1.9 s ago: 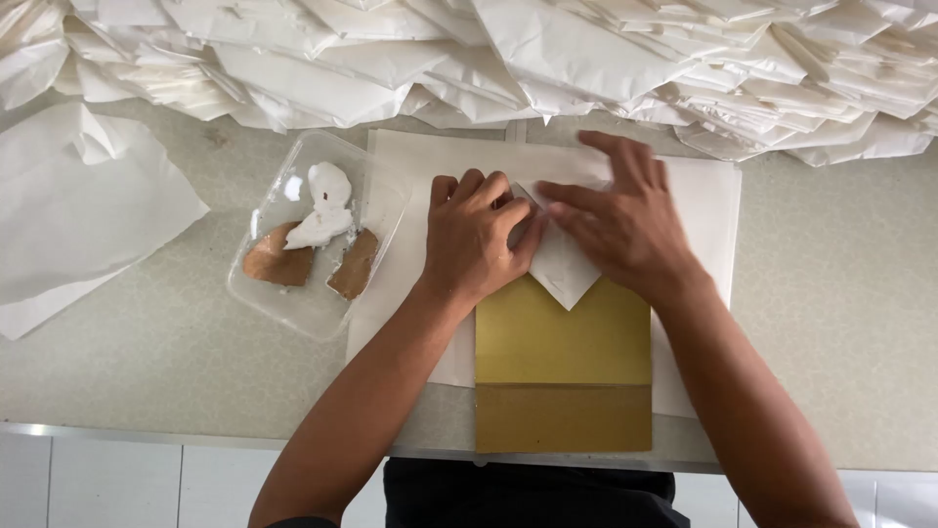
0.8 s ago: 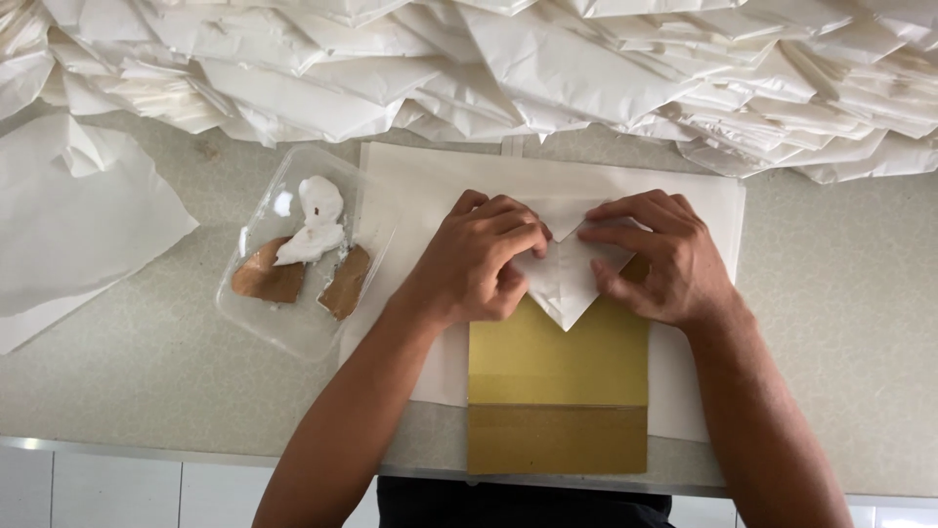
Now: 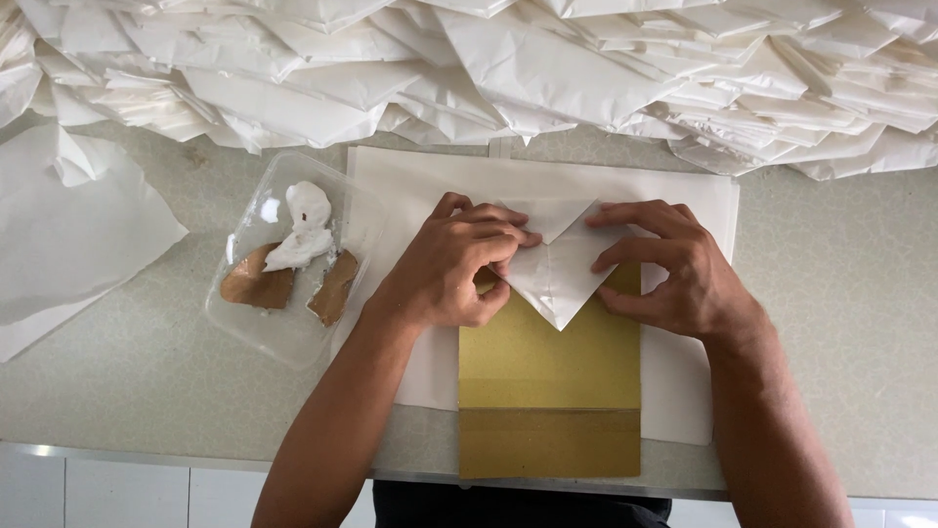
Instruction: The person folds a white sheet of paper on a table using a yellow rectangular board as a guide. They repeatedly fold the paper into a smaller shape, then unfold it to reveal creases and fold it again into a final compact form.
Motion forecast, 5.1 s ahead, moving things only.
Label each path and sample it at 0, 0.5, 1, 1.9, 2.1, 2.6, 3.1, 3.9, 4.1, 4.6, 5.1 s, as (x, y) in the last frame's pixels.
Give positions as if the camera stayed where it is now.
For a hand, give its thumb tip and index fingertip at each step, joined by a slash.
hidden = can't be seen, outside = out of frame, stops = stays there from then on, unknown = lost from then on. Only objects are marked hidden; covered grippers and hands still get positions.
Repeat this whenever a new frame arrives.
folded white paper: (554, 258) (551, 240) stops
left hand: (500, 277)/(501, 280) (519, 277)/(502, 282) (517, 269)/(503, 271) (519, 260)/(503, 261) (517, 261)/(513, 249) (530, 242)/(522, 239) (532, 244)/(530, 227) (547, 265)/(531, 233) (548, 266)/(529, 232) (553, 267)/(533, 236) (529, 247)/(541, 239)
right hand: (608, 288)/(601, 274) (595, 274)/(594, 271) (588, 265)/(595, 267) (577, 252)/(592, 256) (574, 249)/(590, 255) (572, 240)/(585, 244) (558, 220)/(563, 218) (559, 233)/(565, 236) (552, 217)/(557, 221) (549, 222)/(563, 213) (584, 251)/(563, 235)

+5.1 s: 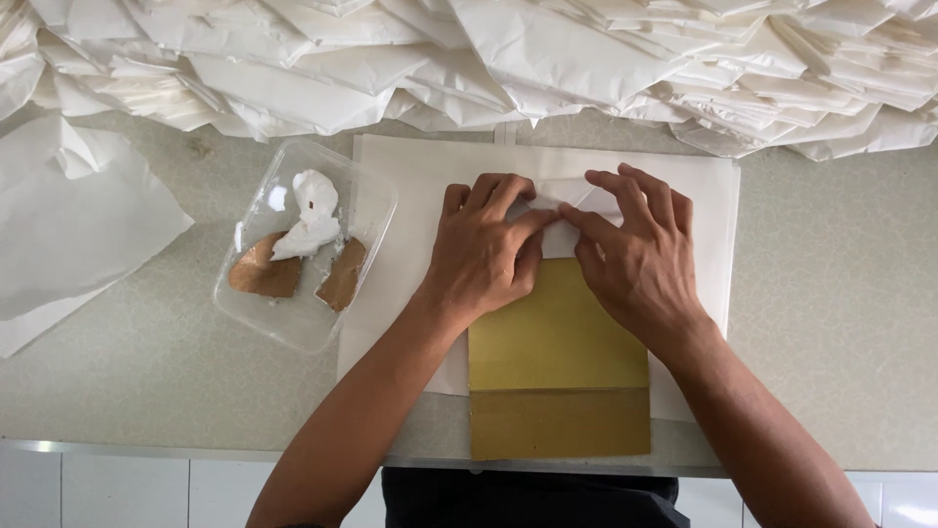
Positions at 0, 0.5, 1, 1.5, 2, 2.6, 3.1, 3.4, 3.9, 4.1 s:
left hand: (539, 229)/(551, 221) (518, 240)/(553, 215) (494, 253)/(554, 217) (497, 252)/(552, 219) (501, 257)/(552, 218) (503, 258)/(520, 184) (504, 257)/(518, 181) (503, 257)/(518, 182) (496, 259)/(521, 185) (494, 242)/(518, 211)
right hand: (592, 233)/(571, 218) (591, 255)/(574, 229) (594, 279)/(592, 256) (563, 291)/(562, 266) (546, 286)/(546, 261) (556, 242)/(553, 225) (562, 230)/(557, 212) (570, 235)/(562, 215) (554, 251)/(558, 203) (558, 240)/(586, 200)

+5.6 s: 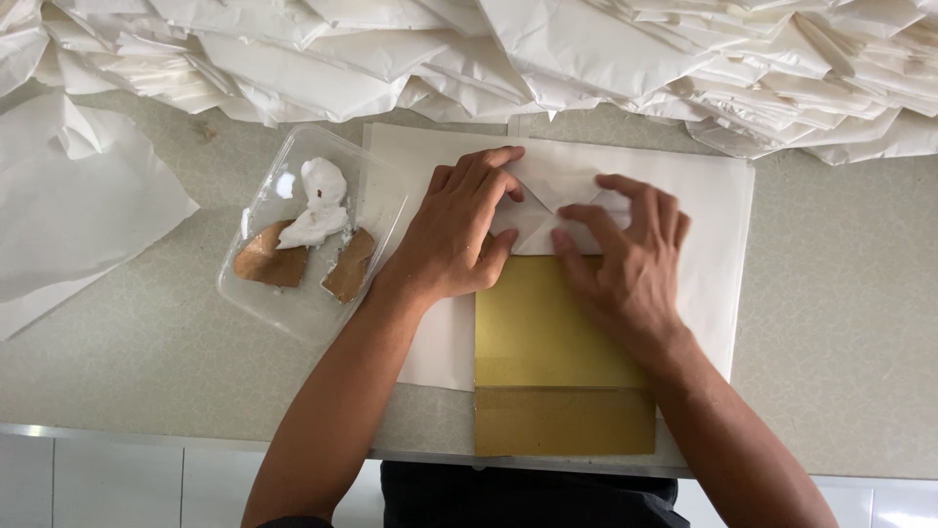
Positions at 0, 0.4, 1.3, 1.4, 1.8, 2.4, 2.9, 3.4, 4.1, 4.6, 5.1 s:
left hand: (507, 238)/(515, 203) (508, 238)/(517, 202) (510, 237)/(520, 204) (509, 237)/(520, 202) (510, 237)/(523, 201) (510, 239)/(526, 199) (511, 234)/(535, 198) (510, 225)/(535, 192) (510, 233)/(543, 214) (509, 227)/(540, 200) (533, 238)/(525, 224)
right hand: (560, 233)/(568, 217) (533, 274)/(535, 263) (571, 230)/(570, 217) (585, 217)/(582, 208) (562, 241)/(570, 233) (546, 251)/(551, 222) (585, 214)/(597, 184) (575, 222)/(584, 184) (567, 234)/(577, 207) (573, 230)/(583, 210) (559, 240)/(568, 212)

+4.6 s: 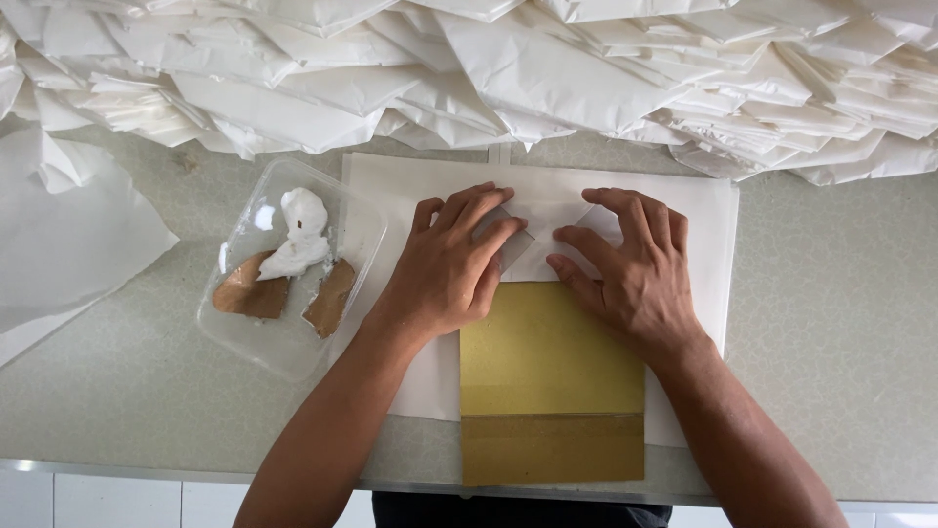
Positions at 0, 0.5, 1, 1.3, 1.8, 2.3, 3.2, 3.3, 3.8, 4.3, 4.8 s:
left hand: (491, 256)/(521, 228) (514, 267)/(506, 253) (496, 290)/(490, 271) (500, 285)/(486, 273) (503, 276)/(480, 282) (508, 277)/(550, 255) (508, 277)/(543, 234) (514, 292)/(544, 233) (513, 289)/(544, 234) (501, 237)/(526, 218) (505, 234)/(520, 203)
right hand: (555, 258)/(565, 237) (541, 269)/(551, 239) (539, 267)/(542, 236) (540, 264)/(543, 235) (542, 265)/(544, 238) (594, 264)/(574, 229) (615, 311)/(604, 287) (605, 307)/(599, 284) (545, 292)/(544, 258) (587, 218)/(575, 213) (571, 211)/(572, 205)

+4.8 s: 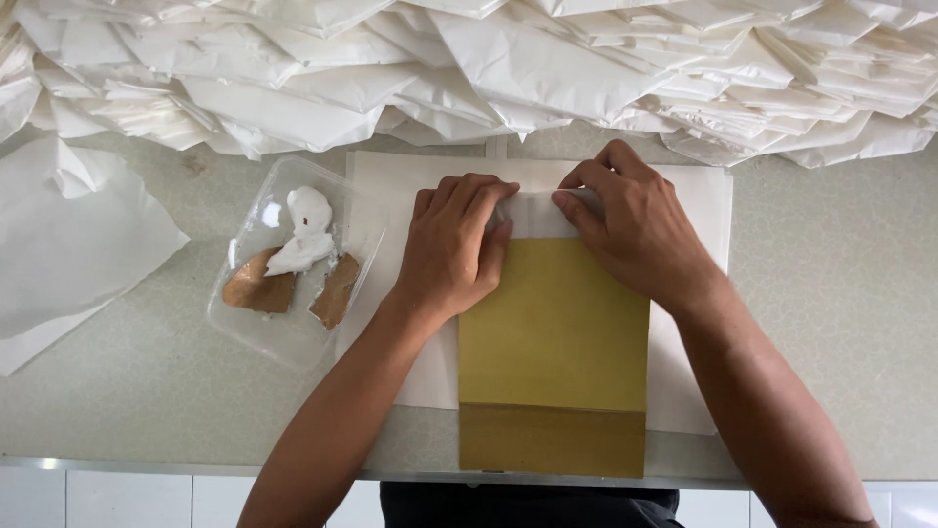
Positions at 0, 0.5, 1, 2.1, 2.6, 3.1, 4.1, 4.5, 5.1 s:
folded white paper: (539, 213) (549, 210) (556, 212) (549, 213) (535, 211) (535, 230) (529, 232) (529, 227) (543, 235)
left hand: (502, 222)/(516, 191) (532, 197)/(532, 204) (544, 194)/(547, 202) (512, 188)/(520, 175) (501, 176)/(510, 172) (518, 185)/(515, 198) (521, 221)/(508, 197) (525, 216)/(497, 190) (515, 211)/(529, 214)
right hand: (566, 198)/(567, 193) (566, 200)/(569, 197) (569, 180)/(591, 215) (576, 176)/(571, 185) (561, 227)/(547, 200) (573, 246)/(565, 233) (546, 228)/(547, 226) (561, 238)/(558, 239) (572, 296)/(567, 258)

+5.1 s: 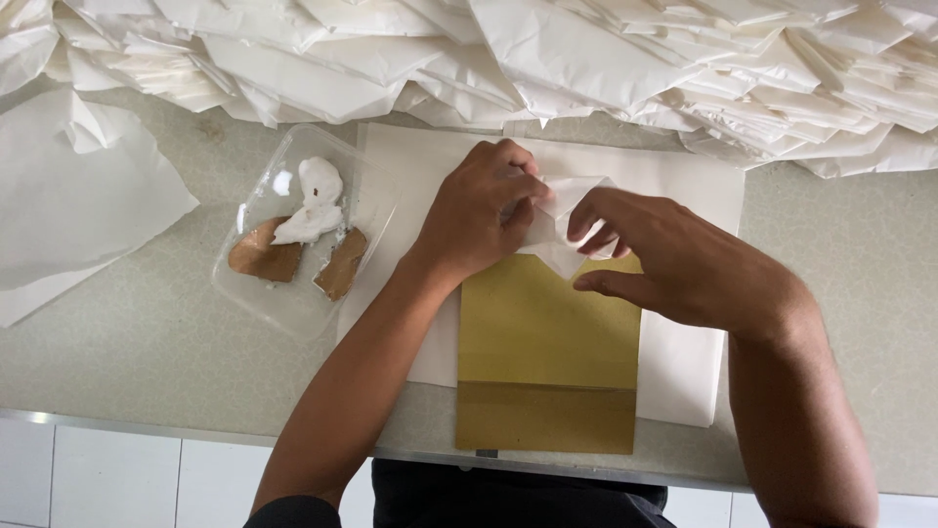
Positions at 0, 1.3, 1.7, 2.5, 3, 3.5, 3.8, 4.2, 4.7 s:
left hand: (528, 198)/(543, 201) (517, 270)/(518, 275) (516, 273)/(517, 275) (519, 237)/(515, 239) (513, 241)/(554, 204) (510, 240)/(539, 218) (510, 238)/(541, 224) (494, 254)/(551, 214) (492, 258)/(546, 213)
right hand: (580, 285)/(578, 247) (593, 273)/(579, 274) (587, 277)/(562, 225) (588, 232)/(599, 231) (578, 226)/(584, 228) (573, 219)/(583, 225) (574, 218)/(586, 216) (588, 243)/(562, 217) (606, 269)/(590, 242)

